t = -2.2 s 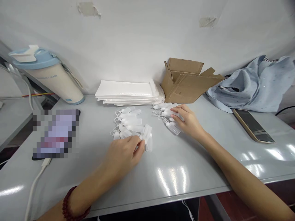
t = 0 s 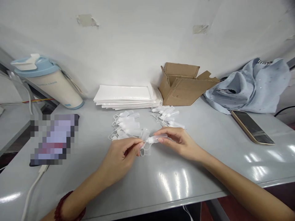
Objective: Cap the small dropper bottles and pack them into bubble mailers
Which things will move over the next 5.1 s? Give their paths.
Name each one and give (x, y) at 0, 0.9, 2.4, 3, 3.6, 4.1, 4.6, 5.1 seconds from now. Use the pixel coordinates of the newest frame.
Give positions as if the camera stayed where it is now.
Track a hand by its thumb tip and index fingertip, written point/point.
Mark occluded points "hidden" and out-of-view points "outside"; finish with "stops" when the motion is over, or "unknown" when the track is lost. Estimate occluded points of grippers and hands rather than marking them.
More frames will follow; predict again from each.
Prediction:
small translucent dropper bottle: (155, 139) (155, 140) (155, 144) (142, 128) (141, 124) stops
small translucent dropper bottle: (177, 125) (177, 125) (177, 125) (177, 125) (170, 133) (165, 139) (164, 150) (161, 148)
left hand: (140, 143)/(143, 152) (141, 143)/(144, 146) (142, 147)/(145, 153) (132, 137)/(133, 141) (142, 150)/(133, 161) (142, 145)/(141, 151) (138, 141)/(144, 142) (142, 146)/(148, 149)
right hand: (158, 139)/(152, 138) (158, 140)/(152, 138) (158, 143)/(152, 141) (170, 123)/(169, 122) (167, 135)/(169, 133) (164, 137)/(164, 136) (161, 145)/(159, 147) (159, 142)/(157, 147)

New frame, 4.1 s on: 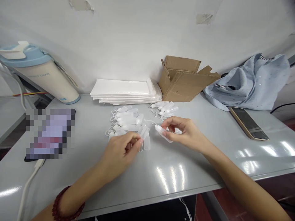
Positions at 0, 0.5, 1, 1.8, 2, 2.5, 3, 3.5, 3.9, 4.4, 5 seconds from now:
small translucent dropper bottle: (164, 133) (164, 144) (160, 143) (160, 145) (159, 147) (159, 148) (161, 145) (160, 149) (160, 149) (159, 146) (160, 145)
left hand: (141, 140)/(140, 146) (137, 136)/(142, 137) (141, 141)/(147, 143) (146, 148)/(151, 150) (146, 151)/(150, 156) (146, 152)/(150, 157) (148, 150)/(150, 153) (148, 151)/(151, 156) (148, 151)/(151, 155) (147, 150)/(148, 151) (147, 149)/(149, 152)
right hand: (163, 132)/(163, 131) (160, 140)/(158, 142) (158, 137)/(156, 142) (157, 140)/(156, 146) (157, 143)/(155, 149) (156, 146)/(155, 151) (160, 139)/(160, 146) (158, 145)/(157, 150) (158, 145)/(157, 151) (157, 139)/(157, 146) (156, 139)/(158, 145)

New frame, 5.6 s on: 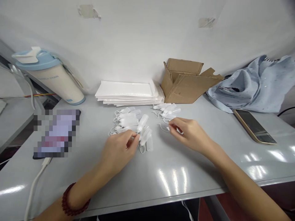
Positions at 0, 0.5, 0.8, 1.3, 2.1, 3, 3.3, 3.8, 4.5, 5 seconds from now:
small translucent dropper bottle: (174, 129) (174, 128) (174, 128) (173, 130) (166, 141) (167, 141) (167, 142) (166, 145) (166, 146) (165, 149)
left hand: (136, 135)/(134, 140) (137, 135)/(123, 151) (138, 137)/(125, 152) (138, 138)/(133, 149) (143, 145)/(146, 146) (146, 149)/(148, 149) (146, 148)/(147, 150) (148, 147)/(151, 151) (148, 147)/(150, 152) (148, 151)/(152, 154)
right hand: (170, 127)/(171, 130) (172, 129)/(174, 126) (174, 131)/(173, 128) (170, 131)/(168, 129) (164, 136)/(160, 140) (163, 136)/(157, 134) (163, 137)/(157, 134) (162, 140)/(156, 136) (162, 139)/(156, 138) (163, 145)/(155, 139)

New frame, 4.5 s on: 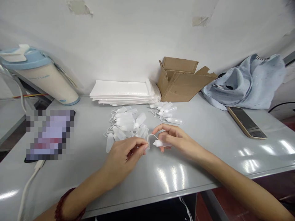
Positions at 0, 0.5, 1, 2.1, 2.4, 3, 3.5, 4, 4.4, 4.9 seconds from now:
small translucent dropper bottle: (163, 144) (162, 147) (161, 149) (160, 149) (161, 147) (160, 150) (144, 123) stops
small translucent dropper bottle: (174, 120) (174, 120) (174, 120) (174, 120) (174, 120) (174, 120) (174, 120) (173, 121) (171, 122) (155, 142)
left hand: (145, 146)/(147, 151) (145, 150)/(149, 153) (146, 152)/(151, 155) (148, 151)/(150, 158) (147, 148)/(150, 154) (146, 151)/(151, 157) (137, 136)/(136, 141) (145, 147)/(135, 162) (145, 146)/(134, 160) (144, 146)/(134, 159)
right hand: (159, 137)/(153, 137) (160, 143)/(152, 137) (160, 146)/(152, 141) (160, 146)/(152, 142) (160, 143)/(153, 139) (160, 146)/(152, 143) (166, 122)/(164, 119) (176, 126)/(171, 121) (177, 124)/(170, 121) (173, 118)/(169, 113)

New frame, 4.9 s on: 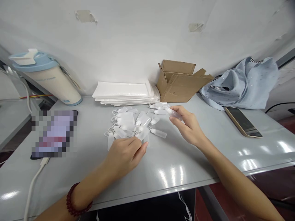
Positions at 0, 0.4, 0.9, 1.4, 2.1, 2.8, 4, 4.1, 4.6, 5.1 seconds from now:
small translucent dropper bottle: (174, 113) (166, 124) (162, 133) (162, 137) (160, 144) (161, 147) (160, 146) (160, 146) (161, 149) (157, 144)
left hand: (144, 143)/(135, 156) (143, 140)/(141, 146) (142, 139)/(144, 139) (143, 138)/(146, 143) (146, 142)/(148, 148) (147, 148)/(151, 155) (149, 148)/(152, 150) (148, 148)/(152, 146) (148, 150)/(149, 157) (145, 144)/(145, 147)
right hand: (172, 117)/(168, 113) (166, 128)/(161, 126) (162, 137)/(156, 137) (162, 142)/(153, 141) (162, 148)/(152, 149) (162, 151)/(165, 154) (162, 151)/(166, 152) (162, 150)/(165, 152) (162, 153)/(166, 155) (158, 147)/(152, 144)

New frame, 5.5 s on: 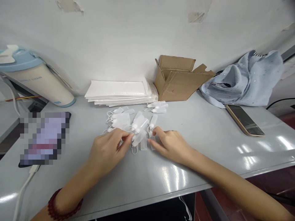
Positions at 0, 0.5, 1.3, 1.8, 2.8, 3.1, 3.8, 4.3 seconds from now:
small translucent dropper bottle: (153, 141) (156, 138) (167, 124) (156, 139) (156, 148) (156, 148) (156, 149) (155, 152)
small translucent dropper bottle: (153, 121) (154, 123) (149, 130) stops
left hand: (129, 135)/(127, 140) (136, 143)/(128, 153) (136, 143)/(134, 147) (134, 139)/(135, 129) (139, 147)/(141, 148) (138, 147)/(141, 148) unknown
right hand: (151, 139)/(154, 135) (155, 139)/(160, 141) (166, 122)/(160, 127) (151, 141)/(157, 148) (149, 149)/(160, 159) (149, 148)/(155, 159) (150, 150)/(165, 158) (151, 153)/(164, 159)

